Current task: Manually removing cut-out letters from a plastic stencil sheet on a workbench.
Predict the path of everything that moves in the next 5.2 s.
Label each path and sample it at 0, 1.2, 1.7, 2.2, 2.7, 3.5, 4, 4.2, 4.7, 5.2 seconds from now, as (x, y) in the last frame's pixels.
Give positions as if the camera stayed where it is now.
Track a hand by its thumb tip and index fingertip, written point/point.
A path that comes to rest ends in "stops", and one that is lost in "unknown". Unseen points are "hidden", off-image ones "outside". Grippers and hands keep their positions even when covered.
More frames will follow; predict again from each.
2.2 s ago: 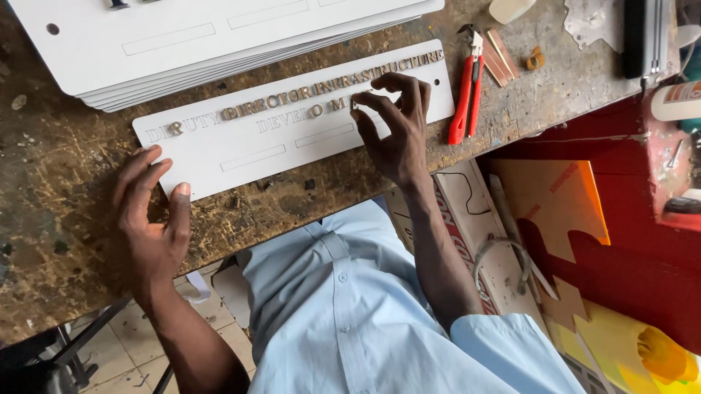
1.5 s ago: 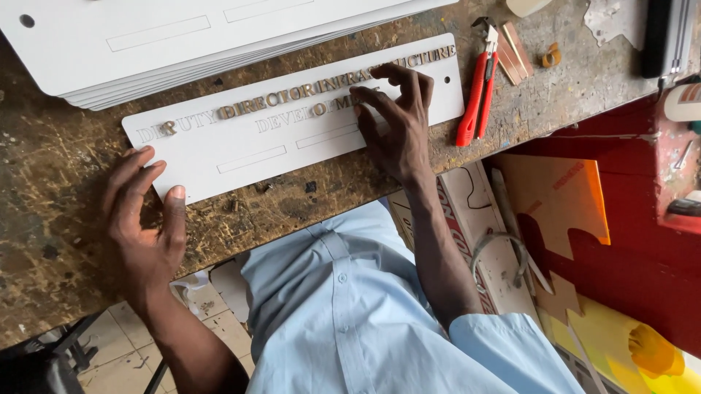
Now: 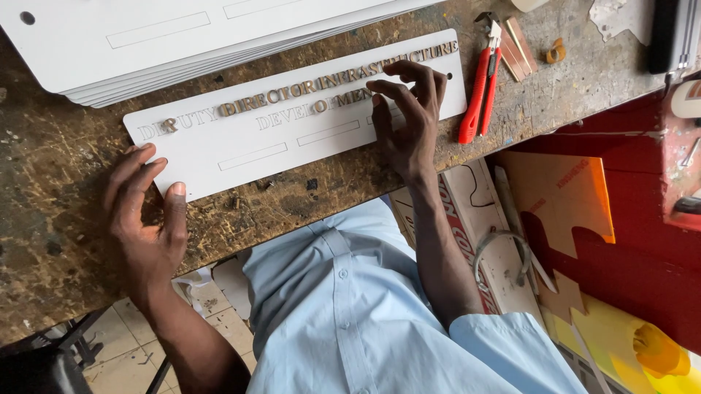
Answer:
small cut-out letter P: hidden hidden hidden (329, 127) (335, 103) (334, 101) (332, 101) stops
left hand: (173, 184)/(164, 162) (147, 191)/(148, 166) (149, 192)/(146, 170) (155, 191)/(147, 166) (160, 187)/(151, 165) (159, 184)/(151, 163) (160, 183)/(149, 162) (158, 185)/(149, 162) (155, 183)/(147, 161) (151, 188)/(148, 165)
right hand: (378, 99)/(370, 86) (270, 195)/(259, 189) (272, 192)/(259, 182) (327, 129)/(331, 119) (334, 110)/(336, 96) (348, 110)/(333, 103) (347, 110)/(331, 102) (348, 110)/(331, 102) (348, 105)/(339, 100) (239, 210)/(230, 195)

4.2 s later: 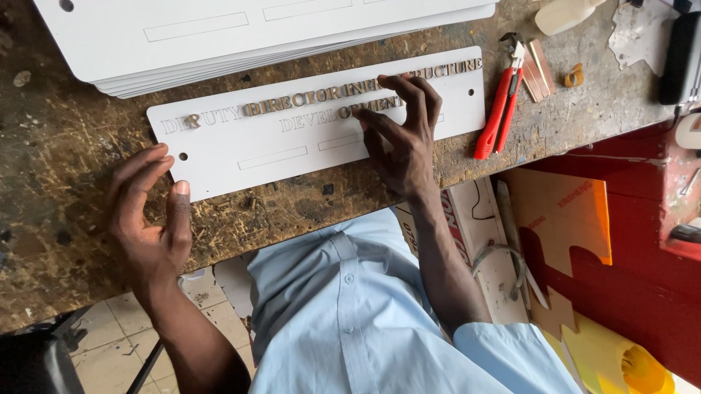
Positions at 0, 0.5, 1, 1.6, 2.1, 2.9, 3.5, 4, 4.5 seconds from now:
right hand: (369, 120)/(354, 111) (371, 116)/(363, 110) (252, 212)/(245, 197) (273, 198)/(257, 193) (270, 202)/(260, 198) (320, 126)/(319, 118) (342, 142)/(319, 126) (346, 133)/(315, 115) (347, 129)/(315, 118)

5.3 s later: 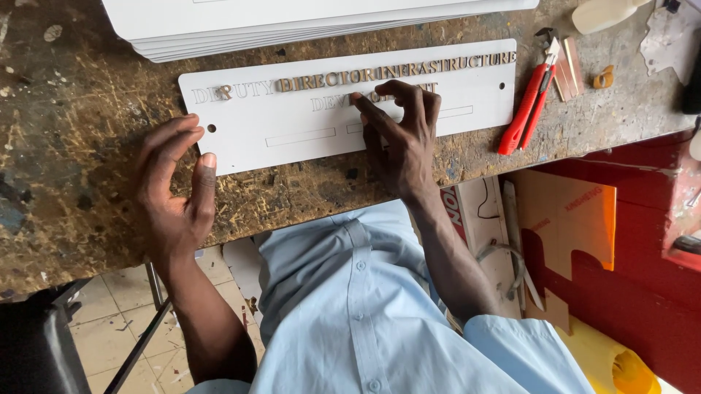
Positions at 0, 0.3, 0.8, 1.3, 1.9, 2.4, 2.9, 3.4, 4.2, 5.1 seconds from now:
small cut-out letter L: hidden hidden hidden hidden hidden (362, 138) hidden hidden (357, 120) (369, 107)
right hand: (373, 116)/(350, 97) (373, 115)/(356, 94) (374, 117)/(357, 95) (370, 116)/(357, 96) (279, 183)/(262, 183) (369, 142)/(355, 137) (373, 130)/(369, 135) (363, 128)/(369, 134) (363, 125)/(356, 127) (390, 132)/(369, 119)

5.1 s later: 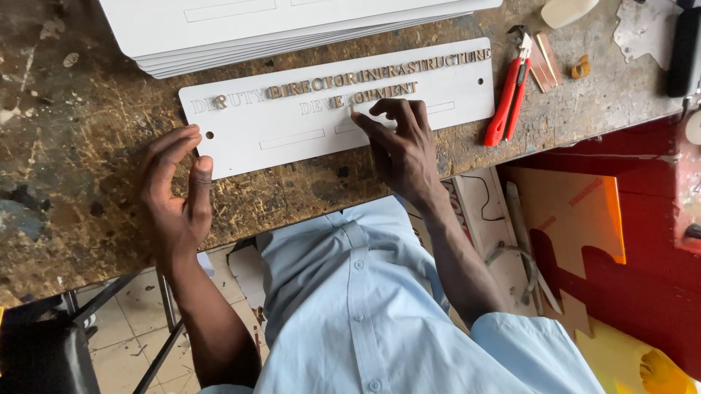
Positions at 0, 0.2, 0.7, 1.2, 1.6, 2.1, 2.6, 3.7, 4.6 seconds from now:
small cut-out letter E: hidden hidden hidden hidden hidden hidden hidden (315, 127) (318, 103)
left hand: (203, 159)/(201, 136) (204, 159)/(200, 136) (206, 158)/(202, 137) (206, 158)/(202, 135) (206, 157)/(202, 135) (206, 158)/(201, 136) (178, 161)/(192, 136) (195, 158)/(194, 136) (197, 158)/(195, 136)
right hand: (375, 130)/(353, 118) (379, 129)/(354, 115) (382, 128)/(350, 104) (381, 127)/(352, 101) (380, 127)/(350, 103) (394, 127)/(378, 108) (297, 185)/(280, 183) (330, 136)/(312, 127) (328, 132)/(313, 103)

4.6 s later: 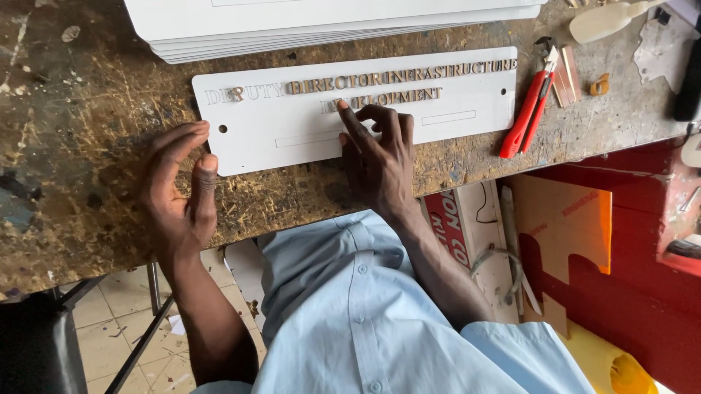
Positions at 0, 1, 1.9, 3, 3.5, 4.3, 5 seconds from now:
left hand: (211, 156)/(208, 132) (209, 157)/(208, 131) (210, 156)/(209, 131) (210, 159)/(209, 131) (209, 159)/(207, 130) (207, 157)/(206, 134) (198, 163)/(205, 137)
right hand: (347, 135)/(336, 105) (351, 133)/(340, 106) (352, 124)/(333, 104) (353, 118)/(338, 100) (347, 109)/(336, 100) (351, 110)/(340, 91) (333, 127)/(321, 115)

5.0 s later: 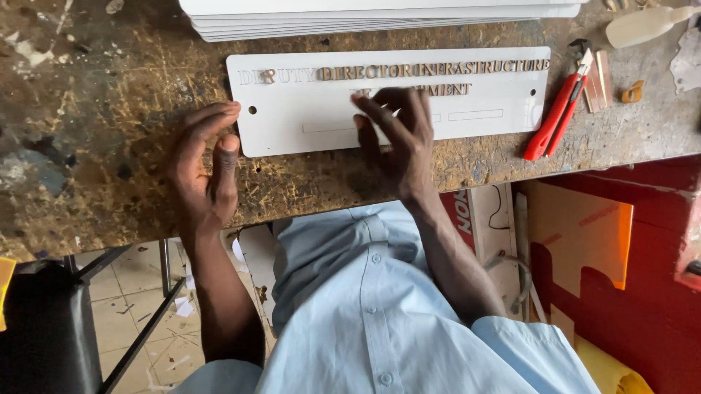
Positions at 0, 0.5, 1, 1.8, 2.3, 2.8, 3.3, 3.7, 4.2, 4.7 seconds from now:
small cut-out letter V: hidden hidden (405, 121) (388, 124) (382, 118) (382, 104) (383, 95) stops
left hand: (230, 139)/(237, 114) (178, 167)/(211, 134) (197, 153)/(222, 162) (222, 136)/(241, 137) (221, 136)/(241, 137) (226, 137)/(244, 136) (226, 136)/(243, 137) (229, 134)/(246, 134) stops
right hand: (362, 115)/(351, 101) (278, 189)/(267, 192) (407, 130)/(403, 109) (405, 135)/(391, 126) (394, 135)/(384, 120) (401, 130)/(383, 106) (404, 126)/(387, 96) (404, 126)/(385, 99) (404, 128)/(384, 102) (401, 134)/(382, 105)

